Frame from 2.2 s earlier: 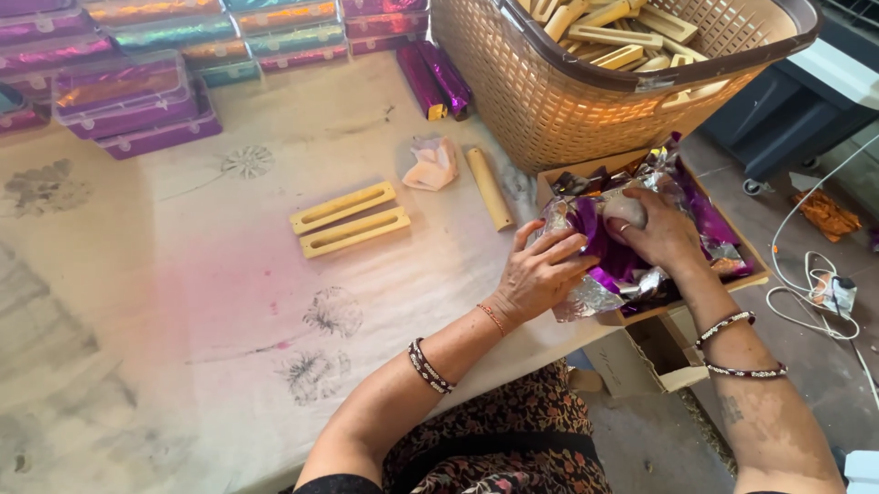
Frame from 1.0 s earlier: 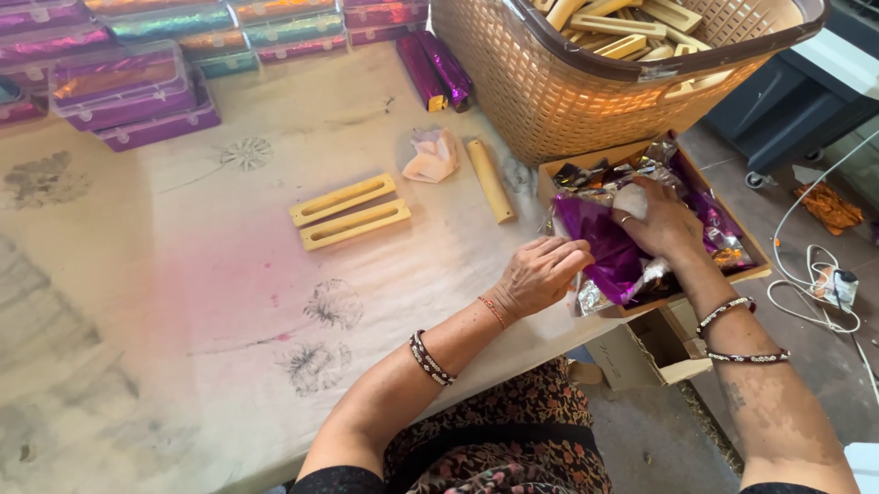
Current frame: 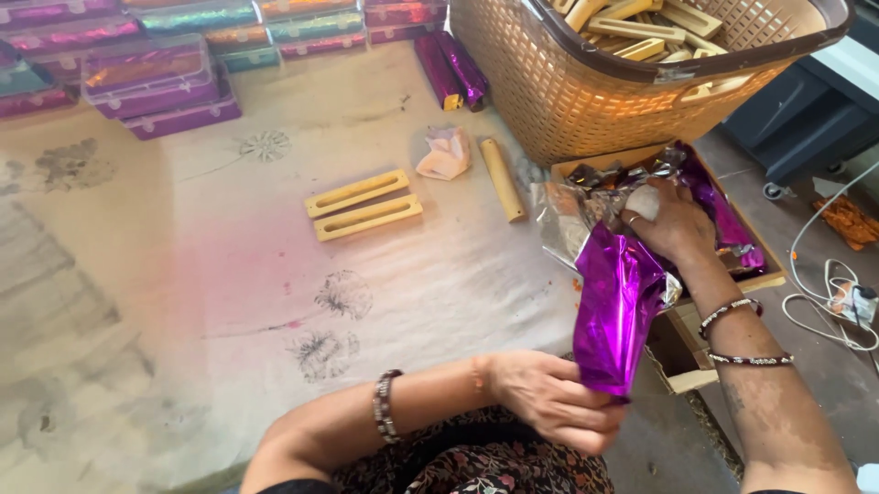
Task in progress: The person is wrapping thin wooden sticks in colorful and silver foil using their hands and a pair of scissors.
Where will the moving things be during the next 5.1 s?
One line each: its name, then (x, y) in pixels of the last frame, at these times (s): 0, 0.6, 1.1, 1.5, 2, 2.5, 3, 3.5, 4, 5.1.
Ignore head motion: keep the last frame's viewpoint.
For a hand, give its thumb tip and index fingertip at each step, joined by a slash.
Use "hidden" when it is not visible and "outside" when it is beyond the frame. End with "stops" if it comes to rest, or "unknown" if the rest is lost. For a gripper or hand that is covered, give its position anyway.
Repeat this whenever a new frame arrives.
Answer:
purple and silver foil sheet: (617, 307) (217, 113) (302, 154) (314, 161) (296, 161) (274, 157) (279, 160) (271, 159) (278, 148) (281, 149)
slotted wooden stick: (357, 192) (357, 192) (357, 192) (357, 192) (357, 192) (350, 208) (356, 210) (361, 212) (357, 209) (353, 206)
slotted wooden stick: (368, 217) (368, 217) (368, 217) (368, 217) (368, 217) (355, 225) (356, 222) (360, 228) (355, 226) (351, 228)
round grey stone: (644, 203) (648, 206) (610, 224) stops
left hand: (603, 413)/(604, 415) (187, 186)/(181, 187) (255, 204)/(253, 202) (262, 211)/(258, 207) (245, 207)/(240, 201) (274, 219)/(276, 208) (280, 222)/(279, 215) (295, 216)/(283, 218) (294, 221)/(276, 205) (294, 219)/(277, 221)
right hand: (624, 220)/(655, 179) (643, 189)/(660, 175) (421, 198)/(409, 178) (435, 179)/(415, 162) (375, 204)/(373, 169) (367, 232)/(363, 193) (365, 231)/(361, 204) (362, 237)/(361, 206) (368, 228)/(371, 210) (370, 227)/(361, 210)

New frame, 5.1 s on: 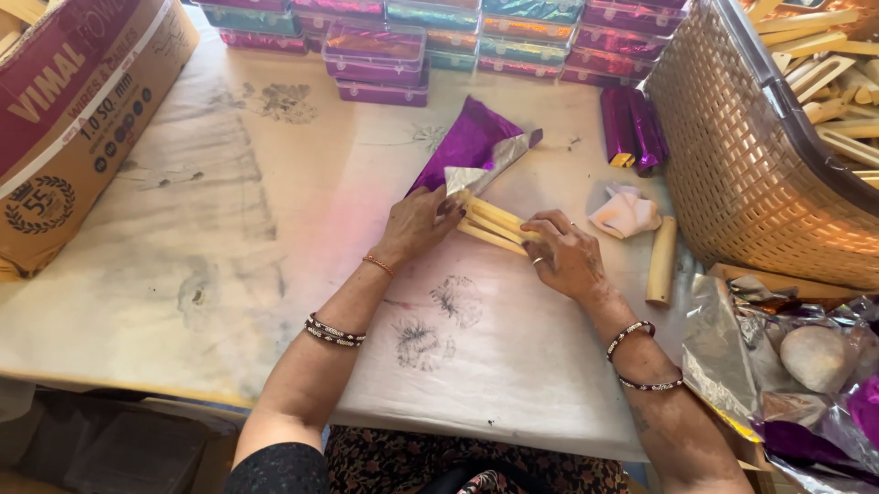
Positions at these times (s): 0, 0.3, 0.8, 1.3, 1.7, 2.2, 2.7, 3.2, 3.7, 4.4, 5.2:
purple and silver foil sheet: (477, 148) (483, 140) (482, 153) (496, 164) (496, 151) (503, 146) (483, 140) (483, 153) (497, 149) (377, 175) (517, 202)
slotted wooden stick: (504, 218) (506, 220) (511, 218) (508, 223) (500, 226) (495, 227) (502, 222) (592, 200) (601, 188) (585, 190) (581, 216)
slotted wooden stick: (496, 237) (495, 238) (502, 240) (501, 242) (493, 240) (487, 239) (497, 229) (574, 200) (589, 173) (574, 175) hidden
left hand: (459, 213)/(444, 208) (459, 216)/(446, 201) (459, 213)/(445, 204) (459, 211)/(454, 199) (459, 213)/(458, 195) (454, 208)/(455, 193) (446, 204)/(444, 194) (446, 206)/(445, 193) (453, 196)/(449, 189) (423, 188)/(424, 184) (475, 218)/(461, 182)
right hand: (526, 247)/(526, 229) (520, 249)/(523, 224) (538, 235)/(534, 217) (548, 228)/(541, 220) (518, 242)/(525, 233) (507, 257)/(513, 227) (512, 250)/(522, 225) (553, 218)/(568, 200) (570, 211)/(596, 199) (569, 213)/(595, 196) (567, 219)/(584, 193)

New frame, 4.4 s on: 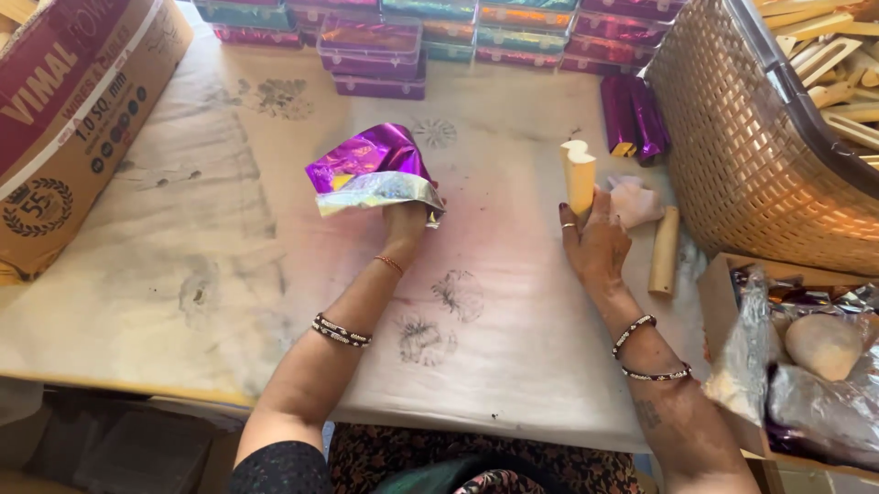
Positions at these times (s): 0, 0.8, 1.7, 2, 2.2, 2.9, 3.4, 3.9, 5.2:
purple and silver foil sheet: (374, 172) (514, 196) (532, 160) (553, 166) (571, 150) (547, 149) (549, 145) (527, 177) (497, 180)
slotted wooden stick: (582, 182) (578, 209) (606, 217) (606, 217) (606, 217) (606, 217) (606, 217) (606, 217) (580, 195)
slotted wooden stick: (571, 167) hidden (595, 227) (595, 227) (595, 227) (595, 227) (595, 227) (595, 227) (568, 201)
left hand: (421, 183)/(421, 179) (473, 213)/(458, 177) (469, 196)/(471, 185) (485, 207)/(500, 208) (491, 218)/(500, 215) (454, 187)/(436, 166) (464, 198)/(455, 170) (504, 236)/(504, 222) (482, 244)/(488, 233)
right hand: (566, 206)/(592, 188) (565, 213)/(581, 186) (524, 233)/(531, 223) (527, 227)/(529, 200) (543, 219)/(540, 208) (553, 212)/(548, 211) (556, 210)/(548, 213) (542, 222)/(537, 222) (574, 223)/(594, 192)

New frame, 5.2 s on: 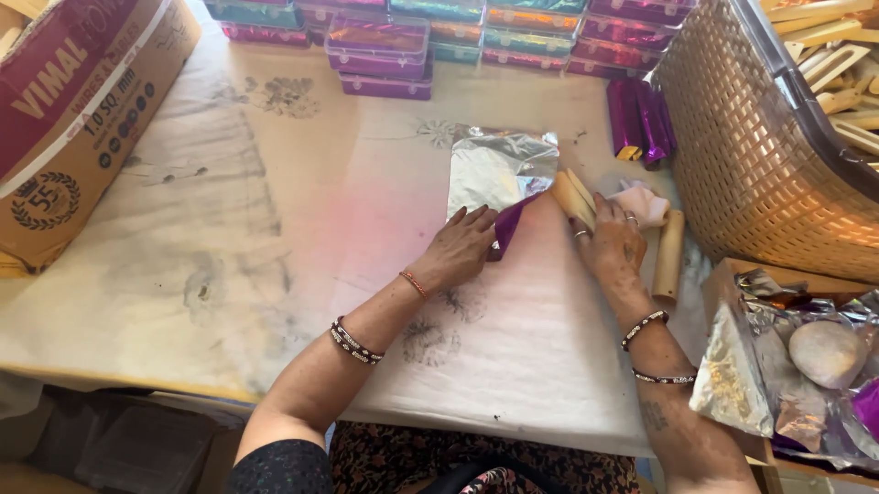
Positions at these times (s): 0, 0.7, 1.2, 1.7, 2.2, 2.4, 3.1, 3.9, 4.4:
slotted wooden stick: (584, 196) (594, 167) (607, 175) (603, 176) (521, 206) (532, 203) (535, 184) (508, 216) (516, 235)
slotted wooden stick: (571, 203) hidden hidden hidden (517, 216) (525, 214) (515, 219) (504, 224) (512, 242)
left hand: (485, 245)/(490, 234) (490, 249)/(506, 235) (495, 255)/(491, 247) (493, 255)/(510, 251) (494, 255)/(519, 248) (501, 253)/(518, 240) (522, 294)/(539, 271) (522, 261)/(522, 257) (500, 222)/(493, 220)
right hand: (576, 224)/(597, 194) (585, 199)/(607, 174) (586, 199)/(608, 186) (586, 200)/(609, 182) (542, 230)/(549, 203) (549, 229)/(559, 203) (553, 215)/(566, 187) (536, 241)/(532, 210) (528, 254)/(519, 220)

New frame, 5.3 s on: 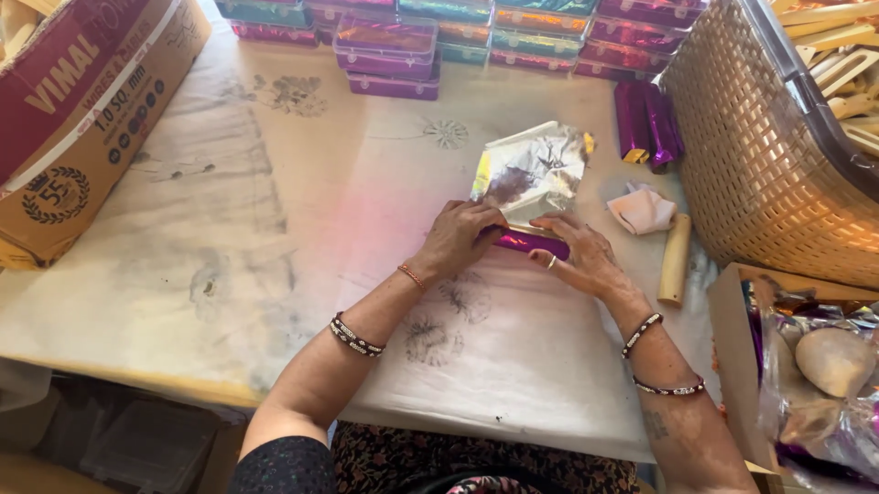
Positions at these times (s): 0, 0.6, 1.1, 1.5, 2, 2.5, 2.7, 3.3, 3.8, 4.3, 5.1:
purple and silver foil sheet: (530, 185) (535, 194) (527, 197) (533, 202) (535, 205) (541, 199) (543, 197) (536, 201) (531, 202) (525, 201) (520, 206)
left hand: (501, 236)/(500, 231) (494, 221)/(497, 215) (487, 211)/(490, 207) (490, 198)/(503, 186) (501, 242)/(505, 200) (498, 240)/(501, 194) (498, 241)/(500, 197) (496, 241)/(501, 197) (496, 238)/(498, 196) (491, 224)/(494, 200) (463, 205)/(464, 192)
right hand: (530, 256)/(535, 223) (554, 237)/(552, 226) (558, 234)/(552, 225) (557, 237)/(553, 229) (567, 234)/(566, 225) (616, 196)/(607, 201) (612, 199)/(596, 219) (546, 235)/(554, 219) (553, 234)/(555, 218) (549, 232)/(549, 223) (527, 254)/(522, 227)

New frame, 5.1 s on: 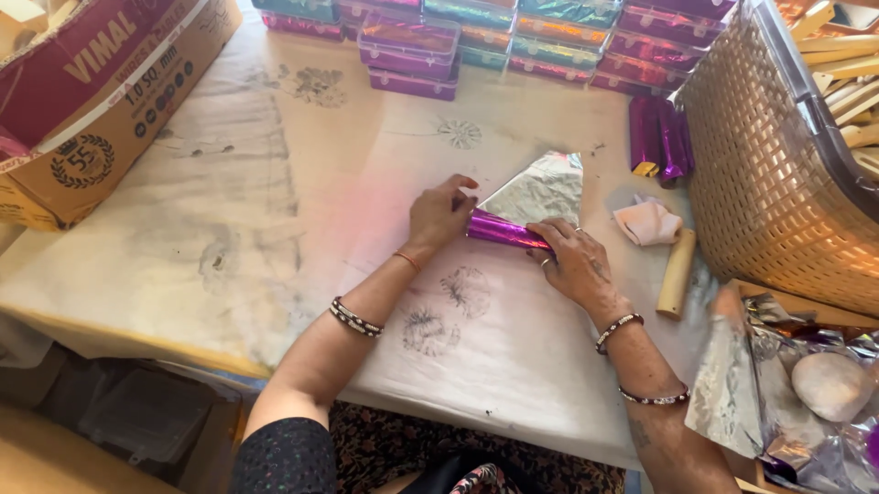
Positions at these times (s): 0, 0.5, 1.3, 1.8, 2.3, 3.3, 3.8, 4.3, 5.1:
purple and silver foil sheet: (529, 204) (535, 206) (530, 185) (530, 197) stops
left hand: (472, 200)/(475, 187) (509, 196)/(493, 199) (494, 171)/(486, 140) (528, 255)/(535, 240) (508, 243)/(516, 223) (506, 242)/(514, 220) (499, 239)/(510, 219) (497, 233)/(510, 214) (495, 232)/(501, 205)
right hand: (532, 252)/(529, 225) (534, 255)/(530, 227) (535, 257)/(530, 227) (541, 257)/(536, 229) (540, 251)/(541, 225) (549, 239)/(556, 220) (549, 253)/(556, 226) (555, 248)/(557, 221) (562, 247)/(566, 222)

